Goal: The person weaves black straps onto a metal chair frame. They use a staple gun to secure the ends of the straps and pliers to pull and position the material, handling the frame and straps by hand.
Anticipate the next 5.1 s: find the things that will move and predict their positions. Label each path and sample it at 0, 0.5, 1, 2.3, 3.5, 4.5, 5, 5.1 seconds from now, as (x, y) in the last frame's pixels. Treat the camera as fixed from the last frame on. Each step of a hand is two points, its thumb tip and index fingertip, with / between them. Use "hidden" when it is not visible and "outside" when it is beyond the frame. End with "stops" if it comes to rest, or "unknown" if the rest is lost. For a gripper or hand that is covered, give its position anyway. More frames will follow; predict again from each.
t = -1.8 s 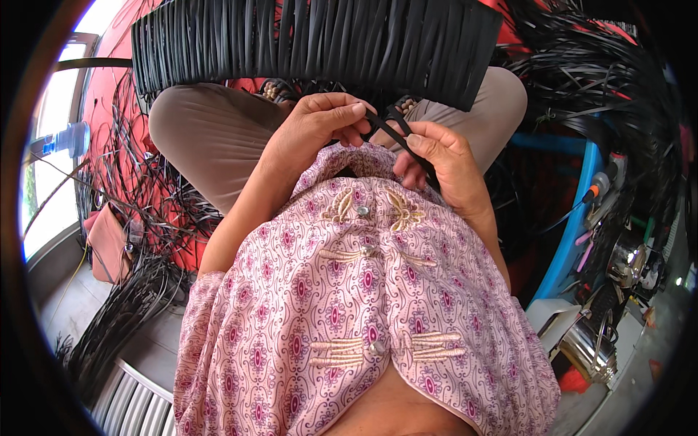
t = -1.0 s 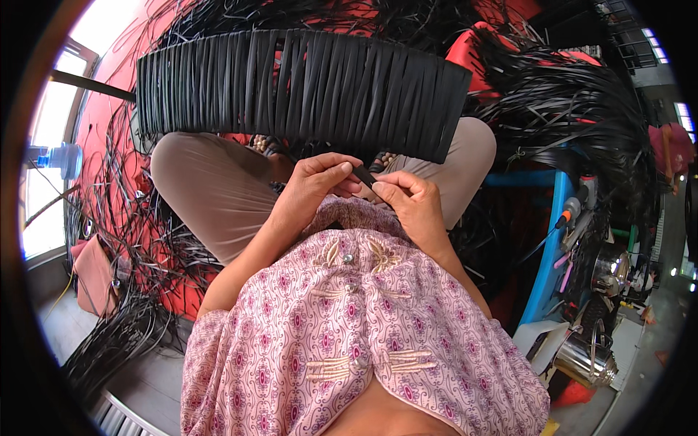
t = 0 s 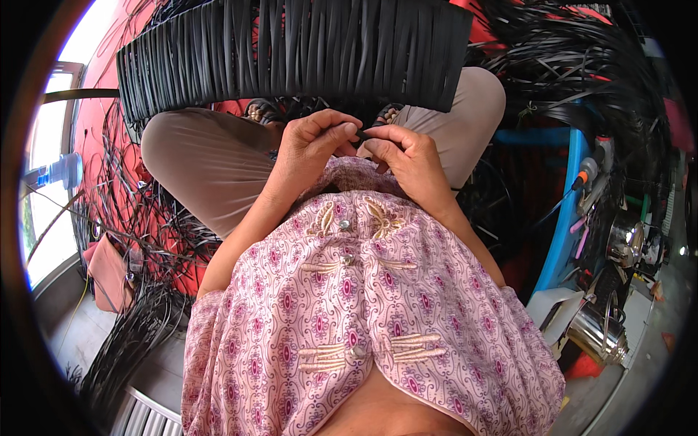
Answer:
chair frame woven with black straps: (297, 52) (297, 48) outside (318, 11) stops
black weaving strap: (361, 135) (452, 71) outside (428, 23) (421, 33) (430, 26) (420, 25) (415, 24)
left hand: (352, 126)/(358, 125) (348, 66)/(348, 37) outside (411, 30)/(409, 25) (410, 26)/(409, 24) (402, 10)/(394, 10) (395, 18)/(394, 18) (387, 19)/(387, 18)
right hand: (370, 144)/(367, 136) (457, 64)/(453, 67) outside (447, 5)/(441, 7) (427, 30)/(432, 31) (439, 34)/(442, 36) (431, 30)/(436, 32) (426, 28)/(432, 31)

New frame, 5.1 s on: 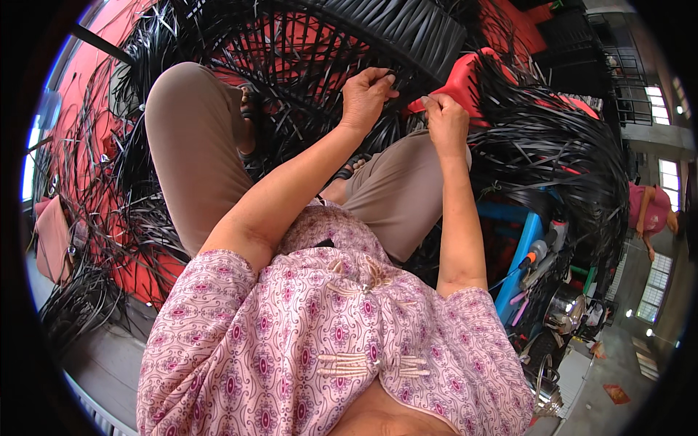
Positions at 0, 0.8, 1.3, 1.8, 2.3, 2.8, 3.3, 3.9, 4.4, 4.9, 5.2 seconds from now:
black weaving strap: (417, 90) (425, 92) (427, 91) (426, 92) (427, 93) (423, 93) (389, 80) (398, 92) stops
left hand: (393, 78)/(392, 77) (384, 53)/(380, 56) (377, 58)/(371, 55) (378, 69)/(377, 58) (377, 66)/(378, 57) (374, 66)/(373, 63) (337, 60)/(335, 64) (347, 64)/(337, 62) (348, 67)/(346, 58) (349, 61)/(348, 59) (348, 60)/(350, 62)
right hand: (425, 98)/(429, 101) (436, 104)/(439, 105) (439, 103)/(442, 102) (440, 103)/(440, 102) (440, 103)/(439, 104) (438, 102)/(438, 102) (401, 99)/(406, 102) (407, 103)/(412, 105) (410, 101)/(414, 99) stops

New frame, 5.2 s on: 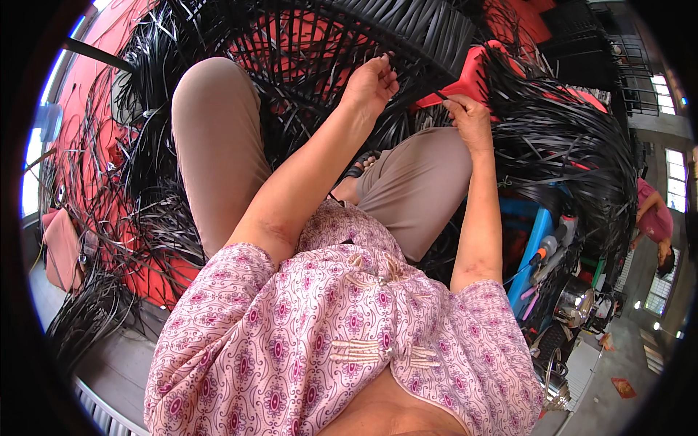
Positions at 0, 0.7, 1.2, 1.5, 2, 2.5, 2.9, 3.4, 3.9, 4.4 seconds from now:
left hand: (386, 58)/(387, 60) (395, 50)/(392, 60) (386, 55)/(382, 64) (382, 61)/(377, 69) (381, 65)/(375, 66) (378, 67)/(375, 66) (377, 72)/(372, 68) (381, 68)/(375, 70) (380, 70)/(375, 73) (376, 80)/(377, 81)

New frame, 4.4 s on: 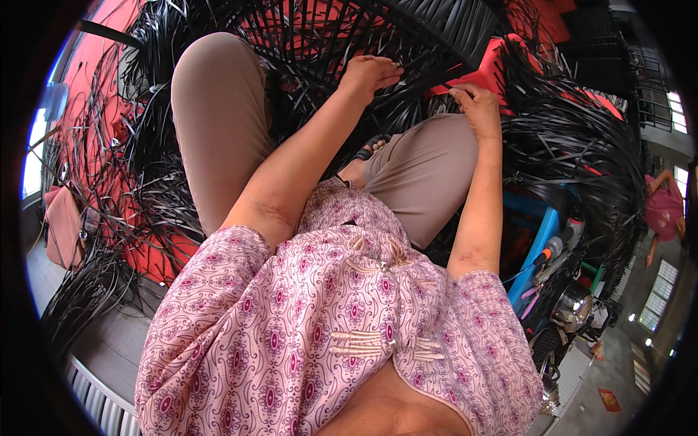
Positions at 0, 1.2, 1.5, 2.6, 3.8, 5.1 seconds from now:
left hand: (391, 62)/(392, 62) (391, 53)/(389, 54) (388, 54)/(389, 51) (401, 48)/(399, 49) (388, 39)/(381, 50) (383, 30)/(375, 36)

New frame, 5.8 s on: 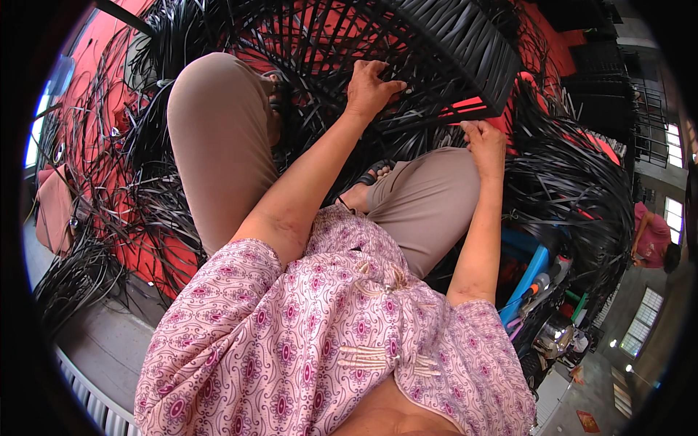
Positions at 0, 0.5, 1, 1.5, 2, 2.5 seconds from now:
black weaving strap: (454, 116) (452, 114) (450, 114) (482, 117) (368, 15) (381, 50)
left hand: (401, 82)/(384, 63) (399, 68)/(400, 65) (385, 60)/(388, 60) (362, 19)/(366, 17) outside (366, 20)/(372, 17)
right hand: (465, 123)/(467, 128) (464, 123)/(466, 128) (462, 125)/(465, 130) (490, 138)/(496, 134) (373, 28)/outside (378, 63)/(389, 53)

